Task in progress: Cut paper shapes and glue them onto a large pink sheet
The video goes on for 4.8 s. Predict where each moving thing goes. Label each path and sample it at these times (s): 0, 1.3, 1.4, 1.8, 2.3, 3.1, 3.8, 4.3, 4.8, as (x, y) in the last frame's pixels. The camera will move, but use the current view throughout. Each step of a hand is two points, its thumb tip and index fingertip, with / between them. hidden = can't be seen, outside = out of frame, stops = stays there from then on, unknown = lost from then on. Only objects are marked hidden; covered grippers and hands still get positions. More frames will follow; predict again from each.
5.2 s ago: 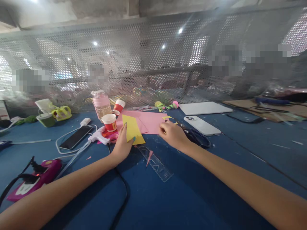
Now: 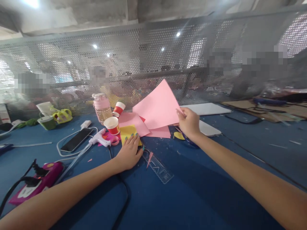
large pink paper sheet: (158, 107) (138, 125) (135, 126) (134, 123) (132, 119) (141, 129) (140, 127) (147, 131) (157, 150)
left hand: (141, 149)/(139, 137) (145, 146)/(141, 140) (142, 141)/(141, 138) (130, 133)/(129, 126) (129, 132)/(127, 126) (137, 138)/(137, 136) (139, 140)/(136, 134) (132, 131)/(131, 128) (139, 139)/(142, 136)
right hand: (176, 111)/(174, 112) (159, 124)/(161, 126) (158, 126)/(160, 127) (156, 126)/(158, 124) (159, 125)/(161, 125) (154, 133)/(155, 132) (162, 123)/(158, 124) unknown

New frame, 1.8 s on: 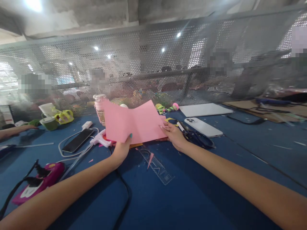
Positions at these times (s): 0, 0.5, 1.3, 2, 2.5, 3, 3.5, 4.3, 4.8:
large pink paper sheet: (135, 124) (133, 120) (142, 129) (141, 127) (147, 132) (158, 151) (156, 155) (155, 165) (161, 172)
left hand: (130, 134)/(130, 126) (130, 133)/(128, 127) (138, 139)/(138, 137) (140, 140)/(137, 134) (133, 132)/(132, 129) (140, 139)/(142, 137) (132, 129)/(130, 129) (140, 142)/(133, 126) (139, 143)/(136, 129)
right hand: (157, 127)/(159, 125) (160, 126)/(162, 126) (155, 134)/(155, 132) (163, 123)/(159, 125) unknown

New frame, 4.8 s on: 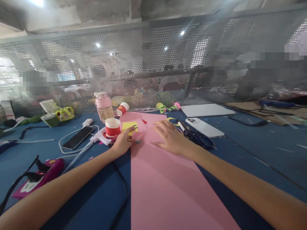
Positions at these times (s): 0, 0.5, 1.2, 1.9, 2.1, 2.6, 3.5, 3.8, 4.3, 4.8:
large pink paper sheet: (161, 171) (155, 177) stops
left hand: (139, 142)/(137, 127) (135, 140)/(137, 129) (139, 141)/(134, 126) (138, 141)/(138, 134) (137, 141)/(138, 136) (138, 140)/(136, 129) (138, 140)/(137, 129) (138, 141)/(136, 128) (138, 141)/(138, 134) (137, 141)/(135, 127)
right hand: (154, 143)/(152, 130) (141, 158)/(138, 142) unknown

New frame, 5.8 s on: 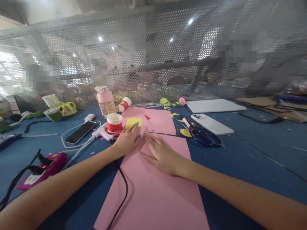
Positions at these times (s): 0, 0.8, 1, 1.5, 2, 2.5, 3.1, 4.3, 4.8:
left hand: (138, 136)/(138, 124) (138, 137)/(138, 126) (138, 137)/(139, 126) (138, 137)/(138, 125) (141, 138)/(139, 125) (145, 140)/(139, 123) (143, 122)/(140, 128) (145, 123)/(137, 129) (145, 125)/(139, 130)
right hand: (141, 155)/(143, 136) (142, 155)/(143, 137) (149, 145)/(144, 134) (152, 143)/(146, 137) (151, 141)/(149, 132) (145, 137)/(151, 129) (148, 131)/(153, 132) (149, 130)/(155, 132) (150, 129)/(155, 132)

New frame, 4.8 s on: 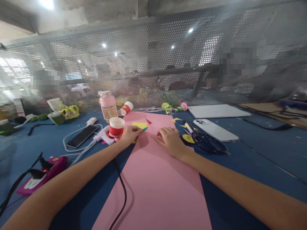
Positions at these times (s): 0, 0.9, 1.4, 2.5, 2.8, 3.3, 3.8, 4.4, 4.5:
left hand: (147, 129)/(141, 134) (145, 129)/(143, 132) (143, 133)/(140, 136) (144, 135)/(140, 135) (144, 136)/(140, 135) (142, 131)/(143, 132) (143, 134)/(139, 135) (141, 131)/(141, 134) (142, 131)/(143, 134)
right hand: (152, 134)/(157, 137) (152, 134)/(158, 137) (153, 134)/(157, 137) (152, 135)/(158, 138) (153, 136)/(158, 136) (149, 155)/(149, 154) stops

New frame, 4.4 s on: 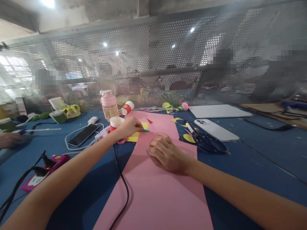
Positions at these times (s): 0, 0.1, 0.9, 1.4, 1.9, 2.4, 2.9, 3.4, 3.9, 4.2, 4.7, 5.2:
left hand: (142, 130)/(142, 133) (143, 130)/(143, 133) (146, 133)/(145, 134) (147, 135)/(139, 137) (146, 137)/(141, 136) (142, 137)/(141, 135) (143, 136)/(145, 135) (147, 137)/(144, 133) (145, 135)/(145, 132) (146, 135)/(145, 130) (145, 137)/(144, 130) (145, 134)/(146, 132)
right hand: (149, 151)/(150, 153) (150, 151)/(150, 153) (150, 151)/(150, 153) (150, 151)/(150, 153) (150, 146)/(150, 145) (144, 130)/(144, 132) (145, 130)/(147, 134) (148, 129)/(148, 133) stops

